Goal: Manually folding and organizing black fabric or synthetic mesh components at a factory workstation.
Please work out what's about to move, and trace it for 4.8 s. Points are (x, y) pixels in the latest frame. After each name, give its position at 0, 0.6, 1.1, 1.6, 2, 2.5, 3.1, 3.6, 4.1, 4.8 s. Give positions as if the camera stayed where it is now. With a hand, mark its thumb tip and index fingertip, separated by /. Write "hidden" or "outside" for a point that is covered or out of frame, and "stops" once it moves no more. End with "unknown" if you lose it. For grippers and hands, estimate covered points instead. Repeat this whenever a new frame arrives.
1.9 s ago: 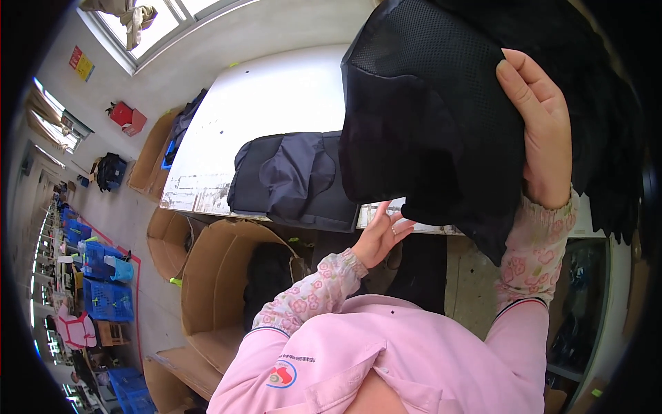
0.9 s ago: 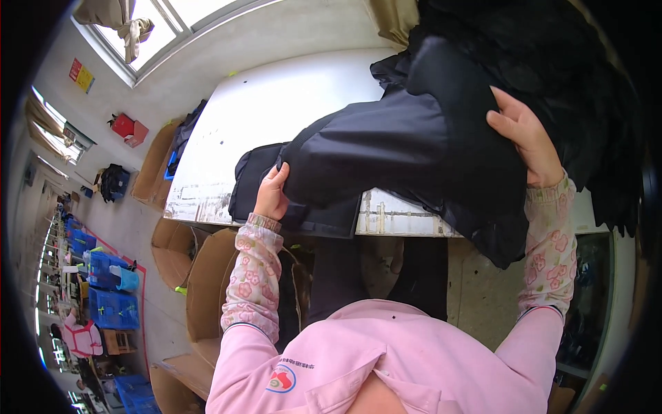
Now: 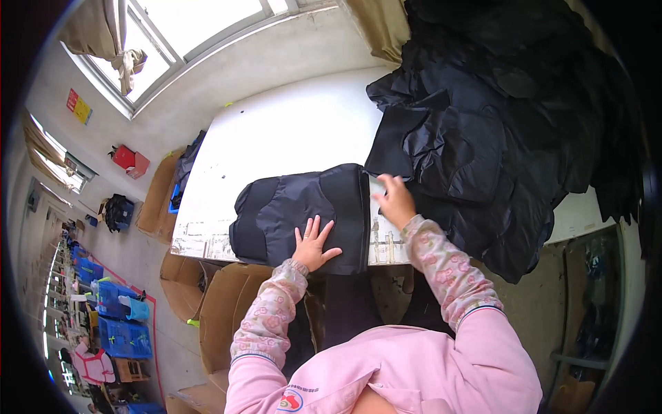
black fabric and mesh panel: (434, 153) (423, 115) (418, 179) (394, 219) (399, 230) (426, 253) (423, 268) (421, 263) (415, 263) (430, 170)
left hand: (341, 252)/(331, 224) (348, 212)/(335, 183) (326, 238)/(367, 193) (372, 200)/(383, 178) (400, 242)/(401, 220) (387, 234)/(399, 230) (400, 235)/(414, 224) (353, 195)/(370, 177) (386, 206)/(397, 195) (384, 239)/(406, 230)
right hand: (372, 200)/(381, 177) (445, 105)/(440, 98) (455, 144)/(448, 142) (389, 235)/(392, 214) (409, 224)/(407, 221) (491, 162)/(485, 159) (427, 233)/(427, 208) (466, 221)/(467, 212) (467, 234)/(467, 226) (534, 97)/(515, 83)

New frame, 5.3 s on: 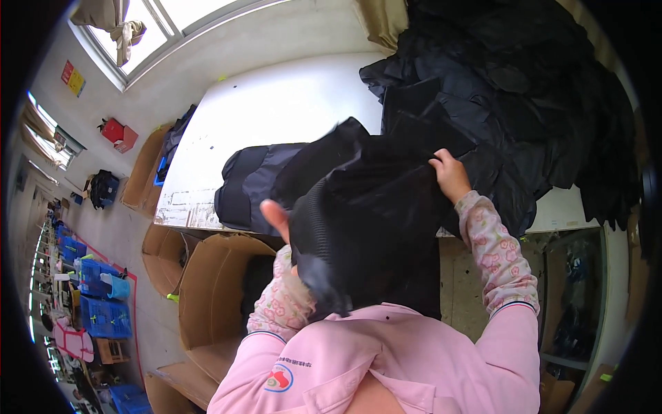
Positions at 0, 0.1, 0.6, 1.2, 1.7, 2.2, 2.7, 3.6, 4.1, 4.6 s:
black fabric and mesh panel: (367, 212) (380, 213) (416, 168) (426, 159) (431, 162) (380, 132) (274, 135) (307, 171) stops
black fabric and mesh panel: hidden hidden hidden hidden hidden hidden (416, 167) (442, 184) (428, 175) (428, 173)
left hand: (266, 206)/(313, 196) (228, 223)/(268, 216) (396, 123)/(378, 103) (390, 115)/(368, 94) (386, 112)/(368, 90) (343, 185)/(352, 186) (219, 181)/(218, 172) (353, 191)/(360, 190) (420, 145)/(422, 151) (421, 130)/(432, 132)
right hand: (432, 159)/(437, 156) (460, 143)/(462, 141) (435, 130)/(433, 111) (486, 117)/(487, 103) (461, 125)/(476, 75) (297, 51)/(304, 21) (333, 108)/(338, 74) (470, 157)/(472, 146) (458, 174)/(469, 154) (456, 170)/(459, 164)

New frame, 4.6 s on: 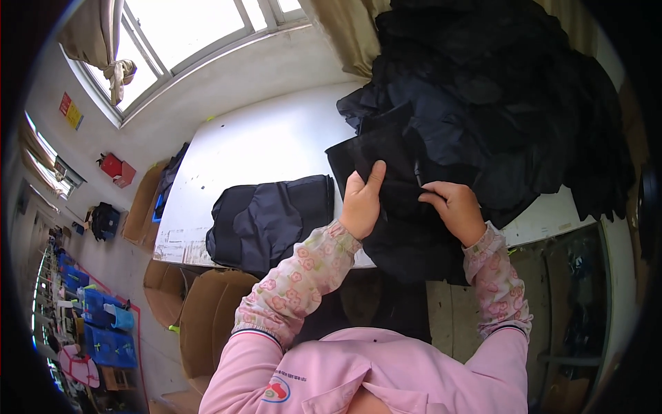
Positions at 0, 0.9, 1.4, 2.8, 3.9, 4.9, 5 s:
black fabric and mesh panel: (398, 202) (379, 232) (372, 231) (311, 195) (245, 218) (268, 225) (267, 220)
left hand: (381, 162)/(394, 162) (322, 217)/(345, 202) (321, 215)/(340, 209) (349, 217)/(369, 207) (332, 244)/(350, 247) (280, 232)/(268, 207) (308, 249)/(299, 221)
right hand: (424, 196)/(428, 189) (418, 187)/(422, 179) (461, 149)/(457, 142) (379, 162)/(378, 161) (151, 135)/(186, 89) (318, 237)/(332, 222) (317, 235)/(332, 221)

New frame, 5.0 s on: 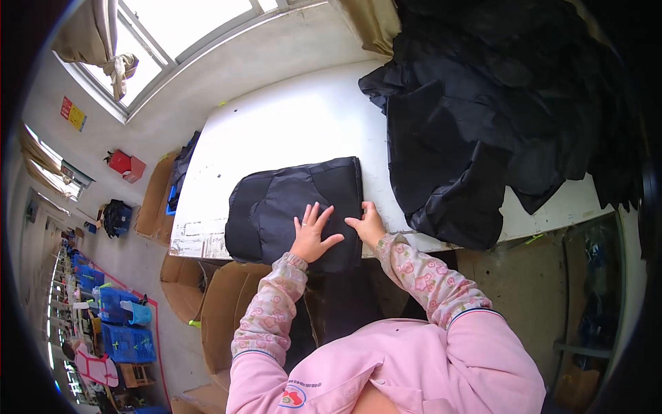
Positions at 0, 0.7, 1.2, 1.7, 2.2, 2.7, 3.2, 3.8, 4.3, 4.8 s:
black fabric and mesh panel: (455, 195) (445, 202) (417, 220) (414, 179) (426, 214) (443, 231) (404, 201) (398, 195) (434, 183) (358, 176)
left hand: (337, 238)/(327, 207) (362, 223)/(359, 212) (428, 198)/(419, 196) (408, 185)/(411, 167) (405, 227)/(409, 213) (391, 267)/(417, 240) (368, 187)/(388, 176) (336, 153)/(348, 138) (395, 269)/(389, 239) (383, 225)/(394, 214)
right hand: (345, 222)/(360, 206) (469, 178)/(468, 171) (407, 280)/(401, 273) (429, 207)/(436, 167) (466, 173)/(463, 170) (503, 163)/(503, 146) (481, 189)/(483, 159) (436, 202)/(432, 178) (460, 124)/(458, 120) (425, 156)/(417, 149)

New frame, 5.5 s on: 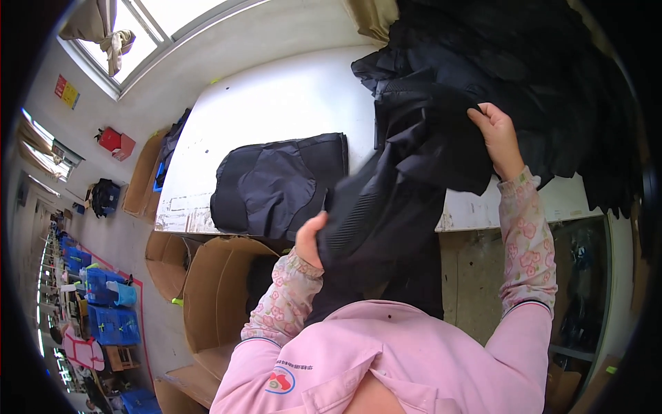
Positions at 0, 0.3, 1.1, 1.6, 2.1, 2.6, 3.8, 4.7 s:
black fabric and mesh panel: (403, 171) (362, 186) (387, 133) (324, 115) (279, 188) stops
black fabric and mesh panel: hidden hidden hidden hidden (439, 127) (439, 127) (436, 175) (424, 165)
left hand: (312, 216)/(334, 216) (231, 179)/(263, 164) (346, 173)/(352, 171) (305, 190)/(316, 191) (233, 180)/(214, 169) (334, 229)/(331, 198) (388, 238)/(394, 216) (374, 206)/(381, 180)
right hand: (471, 115)/(467, 117) (465, 146)/(464, 151) outside outside (337, 197)/(344, 181) (337, 143)/(336, 139) (442, 237)/(436, 218) (393, 205)/(388, 183)

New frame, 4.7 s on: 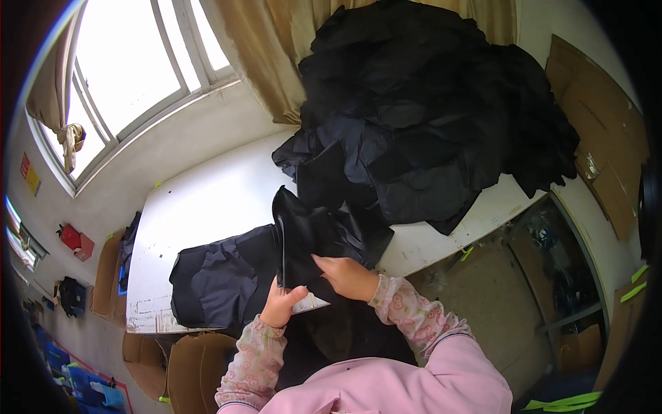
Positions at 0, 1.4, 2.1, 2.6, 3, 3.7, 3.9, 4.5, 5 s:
black fabric and mesh panel: (326, 240) (282, 277) (271, 260) (241, 256) (287, 289) (278, 245) (273, 240) (242, 236) (197, 233)
left hand: (301, 283)/(303, 260) (284, 255)/(293, 247) (264, 288)/(265, 272) (278, 286)/(296, 271) (235, 303)/(251, 308) (264, 204)/(248, 189) (253, 198)/(237, 186) (273, 274)/(292, 276) (162, 285)/(160, 279)
right hand: (322, 277)/(312, 260) (314, 254)/(308, 245) (314, 201)/(315, 198) (300, 188)/(295, 192) (366, 210)/(371, 209) (328, 197)/(329, 183) (383, 178)/(386, 170) (171, 192)/(173, 182) (238, 221)/(237, 205)

